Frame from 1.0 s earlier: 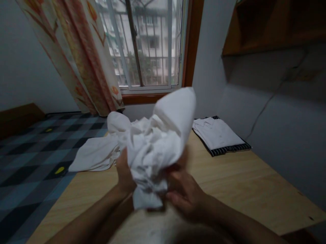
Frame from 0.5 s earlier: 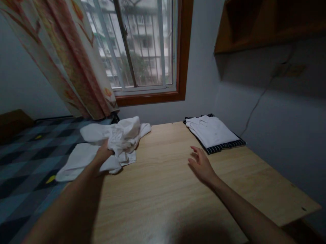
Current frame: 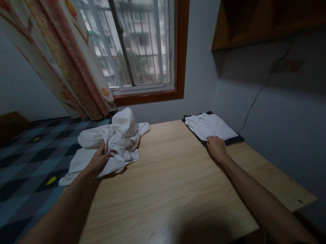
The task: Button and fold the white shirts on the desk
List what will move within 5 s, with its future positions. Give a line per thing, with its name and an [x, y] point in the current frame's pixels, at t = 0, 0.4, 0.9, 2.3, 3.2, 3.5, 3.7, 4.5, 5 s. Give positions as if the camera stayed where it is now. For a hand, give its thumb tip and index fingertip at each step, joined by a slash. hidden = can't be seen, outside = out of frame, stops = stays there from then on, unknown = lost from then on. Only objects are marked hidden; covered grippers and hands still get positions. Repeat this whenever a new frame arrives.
crumpled white shirt: [123, 140] [116, 137] stops
folded white button-up shirt: [210, 127] [199, 146] [175, 184] [174, 180] [174, 175] [175, 176] [174, 176] [174, 176] [176, 167]
right hand: [207, 141]/[207, 141] [187, 153]/[184, 154] [176, 165]/[177, 163] [175, 152]/[174, 153] [171, 152]/[171, 152] [171, 152]/[173, 154] [172, 152]/[173, 154] [174, 147]/[175, 152] [181, 141]/[180, 143]

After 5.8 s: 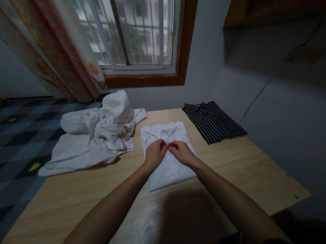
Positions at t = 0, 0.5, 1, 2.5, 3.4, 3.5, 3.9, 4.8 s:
folded white button-up shirt: [169, 155] [170, 155] [170, 155] [168, 145] [167, 143] [167, 143] [167, 142] [164, 137]
left hand: [168, 145]/[166, 147] [169, 147]/[166, 149] [169, 145]/[167, 146] [173, 152]/[166, 155] [169, 151]/[162, 152] [170, 151]/[162, 152] [169, 150]/[165, 152] [160, 141]/[159, 141]
right hand: [169, 148]/[166, 147] [170, 148]/[169, 148] [171, 145]/[170, 147] [176, 139]/[175, 142] [170, 151]/[169, 152] [169, 151]/[169, 152] [170, 151]/[169, 152] [174, 157]/[174, 139]

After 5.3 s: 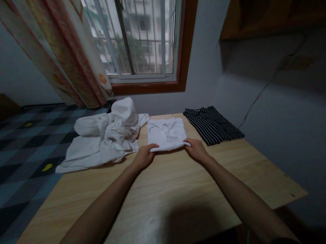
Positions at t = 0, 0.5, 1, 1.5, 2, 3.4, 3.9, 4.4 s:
folded white button-up shirt: [167, 134] [186, 178] [183, 175] [181, 179] [182, 179] [181, 179] [179, 174] [176, 164]
left hand: [157, 151]/[159, 148] [161, 134]/[161, 137] [173, 142]/[171, 141] [174, 144]/[173, 142] [172, 143]/[172, 143] [173, 143]/[176, 143] [170, 141]/[172, 138] [176, 175]/[164, 181]
right hand: [185, 146]/[182, 144] [193, 128]/[193, 126] [177, 139]/[176, 139] [178, 142]/[177, 143] [175, 142]/[175, 143] [177, 141]/[175, 141] [177, 155]/[175, 146] [175, 145]/[172, 141]

